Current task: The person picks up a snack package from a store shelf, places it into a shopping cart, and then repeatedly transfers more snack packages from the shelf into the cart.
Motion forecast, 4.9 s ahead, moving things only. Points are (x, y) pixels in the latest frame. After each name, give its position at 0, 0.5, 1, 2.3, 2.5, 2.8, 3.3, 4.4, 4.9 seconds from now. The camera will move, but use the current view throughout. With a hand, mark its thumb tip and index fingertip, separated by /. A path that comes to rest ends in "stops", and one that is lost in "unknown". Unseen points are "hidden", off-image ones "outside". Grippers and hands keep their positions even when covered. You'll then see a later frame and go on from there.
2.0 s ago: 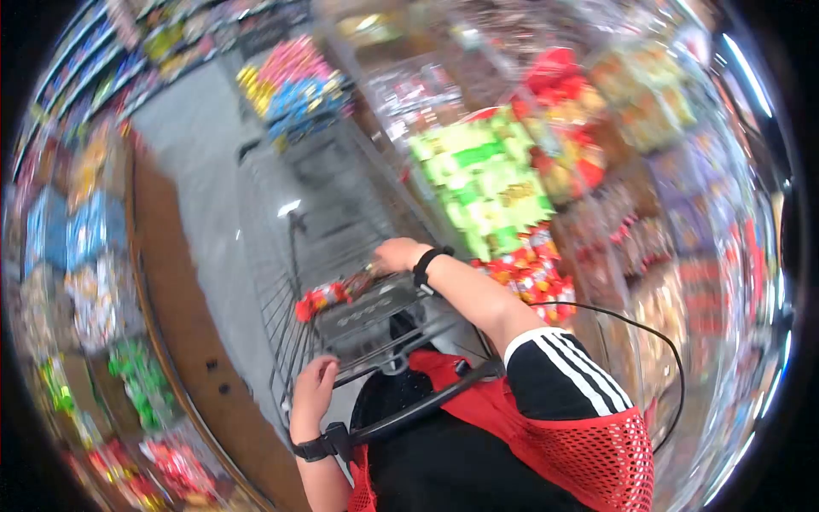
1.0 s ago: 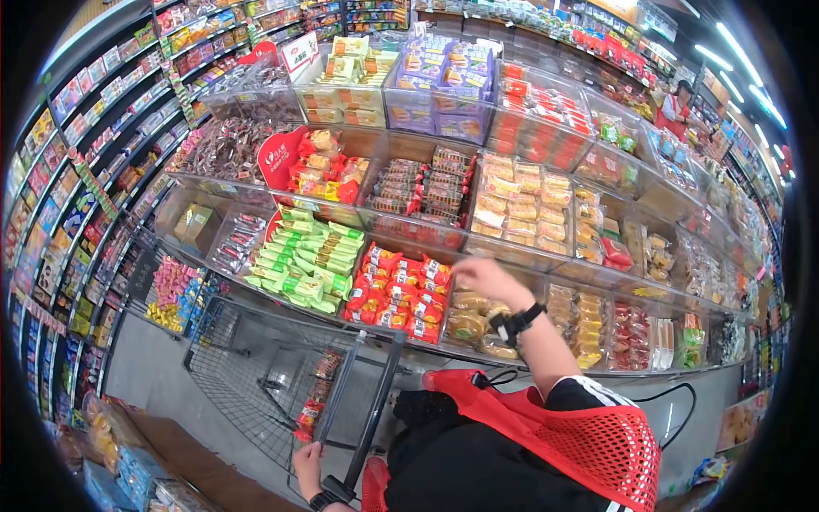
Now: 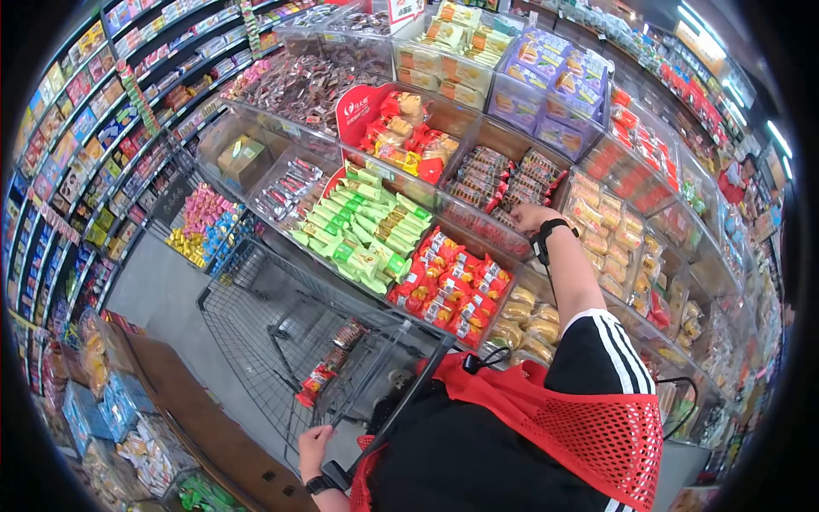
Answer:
clear brown snack pack with red ends: (517, 207) (414, 231) (333, 346) (348, 338) stops
clear brown snack pack with red ends: hidden hidden hidden (515, 210) (515, 210) (517, 209) (510, 210) (327, 356) (323, 372)
left hand: (329, 428)/(333, 431) (332, 410)/(331, 415) (343, 411)/(347, 417) (350, 421)/(349, 413) (349, 423)/(350, 414) (351, 421)/(352, 415) (351, 423)/(350, 416) (260, 420)/(264, 421) (257, 417)/(261, 422)
right hand: (517, 231)/(512, 221) (424, 235)/(422, 214) (336, 344)/(333, 339) (448, 239)/(443, 231) (522, 214)/(520, 209) (505, 223)/(498, 217) (493, 202)/(492, 199) (313, 350)/(311, 352) (326, 356)/(326, 353)

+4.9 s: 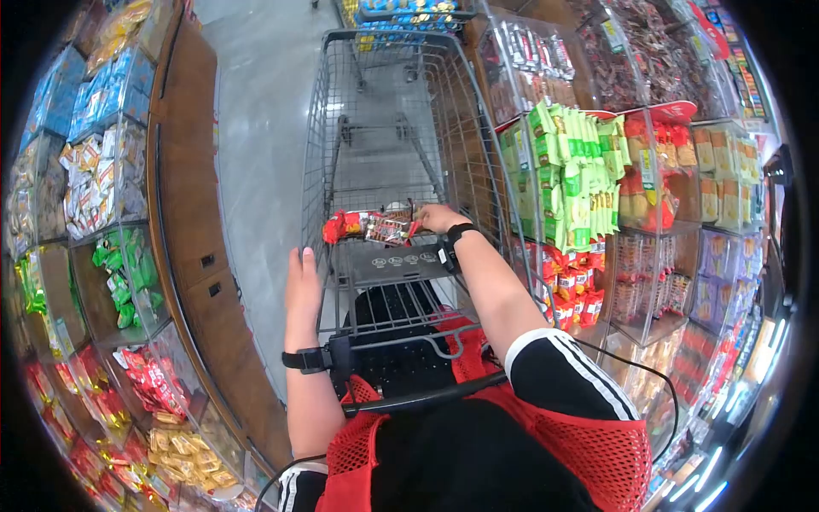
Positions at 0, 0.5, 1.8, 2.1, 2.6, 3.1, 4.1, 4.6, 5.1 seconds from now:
clear brown snack pack with red ends: (389, 229) (368, 225) stops
clear brown snack pack with red ends: hidden hidden (657, 286) (665, 290) (659, 284) (669, 292) (676, 274) (436, 210) (373, 220)
left hand: (306, 250)/(295, 249) (302, 241)/(290, 235) (301, 250)/(295, 243) (303, 243)/(289, 237) (310, 248)/(291, 238) (308, 246)/(288, 236) (312, 250)/(292, 240) (321, 255)/(296, 248) (321, 260)/(293, 252)
right hand: (422, 226)/(420, 221) (593, 263)/(592, 250) (660, 278)/(660, 279) (667, 288)/(665, 294) (661, 285)/(675, 282) (668, 286)/(677, 283) (676, 294)/(680, 295) (458, 245)/(465, 222) (359, 238)/(367, 225)

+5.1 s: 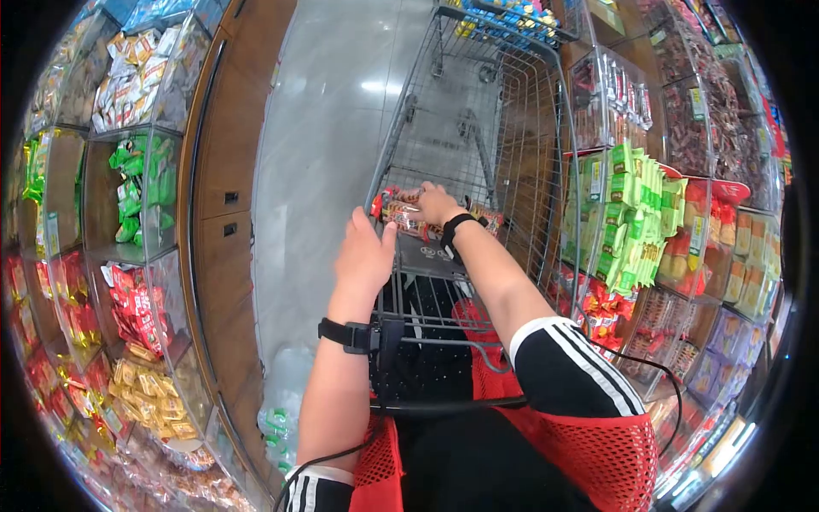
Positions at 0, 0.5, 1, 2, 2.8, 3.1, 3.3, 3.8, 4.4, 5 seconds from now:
clear brown snack pack with red ends: (429, 205) (457, 194) stops
clear brown snack pack with red ends: hidden hidden hidden (664, 367) (681, 372) (720, 381) (665, 278) (489, 235) (486, 227) (486, 227)
left hand: (389, 226)/(356, 210) (389, 226)/(358, 208) (392, 228)/(357, 211) (374, 215)/(345, 194) (366, 211)/(347, 195) (392, 222)/(359, 206) (396, 224)/(361, 209) (391, 223)/(359, 208) (394, 221)/(358, 205) (371, 196)/(348, 185)
right hand: (414, 218)/(425, 207) (469, 202)/(459, 200) (473, 215)/(473, 189) (656, 387)/(667, 374) (679, 384)/(689, 375) (714, 395)/(724, 376) (675, 307)/(673, 278) (507, 222)/(506, 227) (516, 218)/(513, 218) (655, 388)/(657, 378)

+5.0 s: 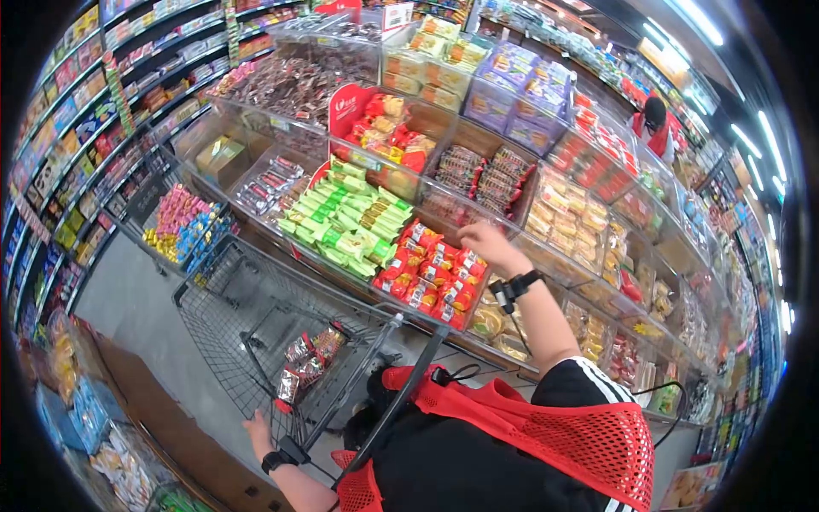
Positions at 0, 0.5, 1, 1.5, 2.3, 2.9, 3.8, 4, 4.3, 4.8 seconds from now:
clear brown snack pack with red ends: (509, 163) (509, 163) (504, 161) (498, 172) (497, 175) (488, 153) (262, 362) (266, 377) (277, 380) (277, 387)
left hand: (255, 411)/(248, 418) (254, 414)/(246, 421) (257, 433)/(248, 430) (260, 433)/(251, 430) (262, 426)/(256, 426) (266, 423)/(260, 422) (259, 403)/(241, 414) stops
right hand: (463, 242)/(459, 236) (520, 182)/(519, 168) (510, 168)/(513, 157) (501, 199)/(501, 186) (494, 205)/(496, 176) (491, 170)/(496, 139) (268, 363)/(256, 351) (269, 375)/(257, 368) (278, 378)/(268, 373) (278, 390)/(262, 383)

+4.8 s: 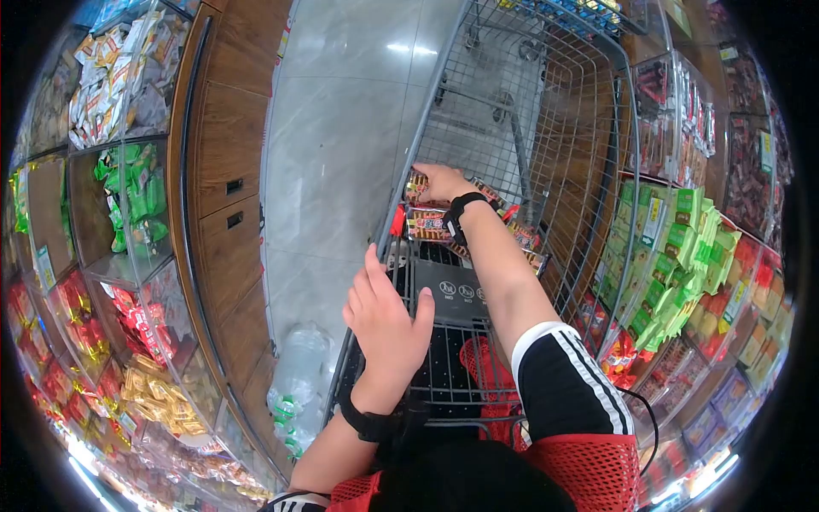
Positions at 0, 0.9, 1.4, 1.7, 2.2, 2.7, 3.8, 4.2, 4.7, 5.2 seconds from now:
clear brown snack pack with red ends: (420, 189) (435, 213) stops
clear brown snack pack with red ends: hidden hidden (685, 445) (685, 445) (687, 423) (698, 397) (701, 470) (466, 315) (433, 287) (441, 289)
right hand: (420, 202)/(415, 165) (593, 373)/(589, 360) (639, 487)/(645, 480) (648, 478)/(652, 472) (695, 406)/(696, 403) (691, 384)/(706, 377) (679, 450)/(709, 427) (478, 298)/(493, 269) (435, 274)/(437, 252) (442, 288)/(447, 264)

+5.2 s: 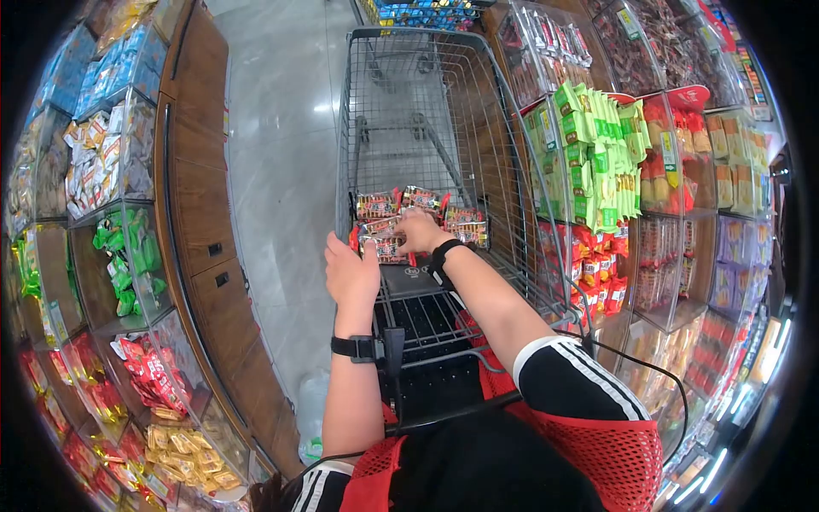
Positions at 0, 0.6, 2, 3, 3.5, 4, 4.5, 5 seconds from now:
clear brown snack pack with red ends: (386, 237) (384, 236) (384, 236) (377, 232) (374, 236) (375, 238) (373, 246) (376, 248)
right hand: (399, 254)/(397, 235) (439, 217)/(441, 210) (444, 240)/(442, 230) (357, 261)/(348, 237) (360, 255)/(362, 243) (395, 234)/(389, 225) (394, 245)/(388, 234) (433, 215)/(431, 203)

